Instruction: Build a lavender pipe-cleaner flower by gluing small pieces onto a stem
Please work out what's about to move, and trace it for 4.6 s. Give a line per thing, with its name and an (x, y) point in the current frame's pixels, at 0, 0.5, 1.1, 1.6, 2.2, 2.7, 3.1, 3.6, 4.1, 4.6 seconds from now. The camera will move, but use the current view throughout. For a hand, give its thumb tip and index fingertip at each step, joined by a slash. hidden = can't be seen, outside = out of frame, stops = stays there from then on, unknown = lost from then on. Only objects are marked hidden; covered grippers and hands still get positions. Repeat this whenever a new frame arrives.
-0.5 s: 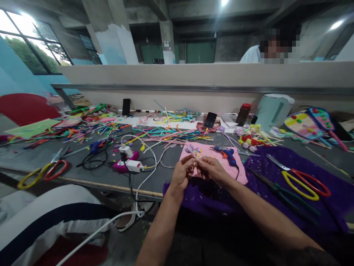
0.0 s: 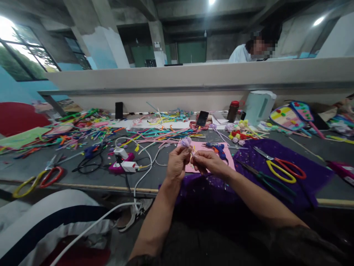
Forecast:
lavender pipe-cleaner flower: (186, 144) (179, 141) (155, 186) (177, 180) (177, 159) (180, 160) (197, 157) (215, 164) (209, 166) (205, 166)
scissors with yellow and red handles: (275, 165) (275, 165) (275, 165) (275, 165) (275, 165) (275, 165) (275, 165) (279, 162) (313, 157) (279, 173)
pink sheet with colorful snippets: (209, 150) (209, 150) (209, 150) (202, 151) (204, 140) stops
blue glue gun: (219, 149) (219, 149) (219, 149) (221, 145) (222, 140) stops
purple cloth: (252, 174) (252, 174) (257, 178) (243, 175) (235, 171) (241, 172) stops
left hand: (192, 148)/(191, 147) (185, 146)/(184, 147) (158, 191)/(159, 192) (181, 184)/(181, 184) (181, 162)/(180, 164) (184, 164)/(183, 165) (202, 163)/(200, 162) (220, 169)/(217, 169) (216, 172)/(212, 172) (210, 173)/(207, 174)
right hand: (195, 156)/(193, 163) (227, 195)/(224, 198) (181, 185)/(178, 182) (180, 164)/(179, 163) (182, 148)/(180, 147) (218, 159)/(214, 157) (289, 167)/(286, 163) (282, 167)/(281, 157) (307, 161)/(311, 146) (271, 182)/(266, 157)

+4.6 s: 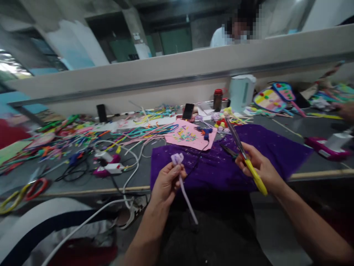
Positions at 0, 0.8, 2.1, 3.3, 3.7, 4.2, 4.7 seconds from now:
lavender pipe-cleaner flower: (178, 161) (175, 170) (177, 176) (175, 176) (174, 174) (170, 172) (169, 171)
scissors with yellow and red handles: (244, 157) (205, 181) (201, 193) (199, 192) (201, 191) (198, 191) (199, 188)
left hand: (181, 167)/(181, 168) (176, 174)/(181, 176) (179, 180)/(183, 183) (178, 181)/(182, 181) (175, 179)/(180, 179) (171, 176)/(177, 178) (170, 176)/(177, 177)
right hand: (239, 167)/(236, 144) (201, 192)/(201, 169) (202, 203)/(198, 177) (199, 202)/(196, 177) (201, 200)/(198, 178) (197, 202)/(196, 179) (196, 199)/(196, 177)

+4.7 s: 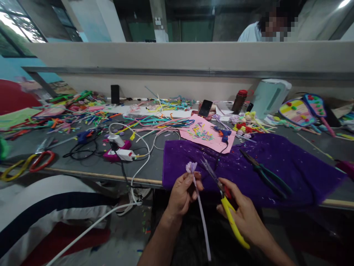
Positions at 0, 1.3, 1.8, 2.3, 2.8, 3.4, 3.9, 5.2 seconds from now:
lavender pipe-cleaner flower: (191, 169) (206, 172) (204, 171) (189, 164) (189, 166) (204, 173) (205, 174) (189, 166)
scissors with yellow and red handles: (223, 195) (227, 159) (222, 158) (220, 167) (215, 171) (213, 171) (213, 171) (216, 171)
left hand: (193, 175)/(198, 177) (204, 178)/(210, 183) (204, 177)/(205, 179) (191, 169)/(195, 171) (189, 170)/(191, 174) (203, 177)/(207, 183) (205, 178)/(208, 183) (189, 170)/(194, 174)
right hand: (219, 207)/(220, 181) (215, 170)/(217, 152) (212, 168)/(214, 150) (221, 174)/(217, 157) (219, 175)/(212, 162) (213, 172)/(209, 170) (212, 172)/(212, 173) (223, 177)/(217, 166)

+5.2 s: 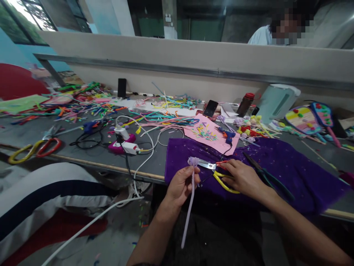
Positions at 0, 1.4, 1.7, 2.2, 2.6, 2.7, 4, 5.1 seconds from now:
scissors with yellow and red handles: (218, 171) hidden (217, 190) (213, 188) (213, 188) (213, 188) (219, 191) (211, 189)

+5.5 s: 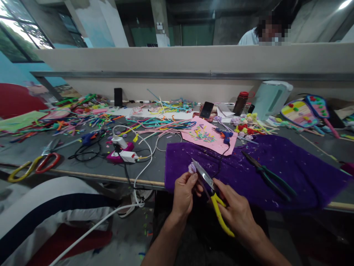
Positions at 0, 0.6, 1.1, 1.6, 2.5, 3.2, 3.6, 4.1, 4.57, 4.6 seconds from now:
scissors with yellow and red handles: (213, 193) (215, 195) (221, 189) (219, 174) (216, 179) (220, 200) stops
left hand: (197, 174)/(199, 178) (195, 172)/(197, 176) (193, 173)/(196, 173) (201, 172)/(205, 171) (201, 175)/(202, 176) (196, 177)/(196, 178) (198, 182)/(199, 183) stops
right hand: (218, 201)/(214, 181) (216, 204)/(216, 183) (213, 202)/(214, 181) (208, 181)/(211, 170) (205, 187)/(210, 171) (219, 212)/(218, 186) stops

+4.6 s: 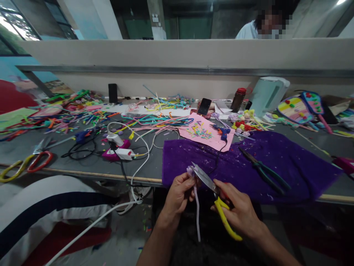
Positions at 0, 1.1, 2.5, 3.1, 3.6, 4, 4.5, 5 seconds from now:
scissors with yellow and red handles: (216, 195) (225, 194) (214, 197) (215, 197) (214, 196) (213, 196) (214, 196) (226, 192)
left hand: (196, 179)/(197, 181) (190, 175)/(193, 178) (191, 175)/(194, 176) (192, 175)/(194, 177) (193, 176)/(195, 177) (193, 175)/(194, 177) (192, 175)/(194, 177) (189, 174)/(193, 175)
right hand: (216, 206)/(215, 182) (222, 204)/(221, 181) (214, 208)/(212, 186) (216, 206)/(214, 184) (214, 205)/(213, 183) (216, 204)/(213, 183) (217, 205)/(213, 184) (224, 202)/(223, 179)

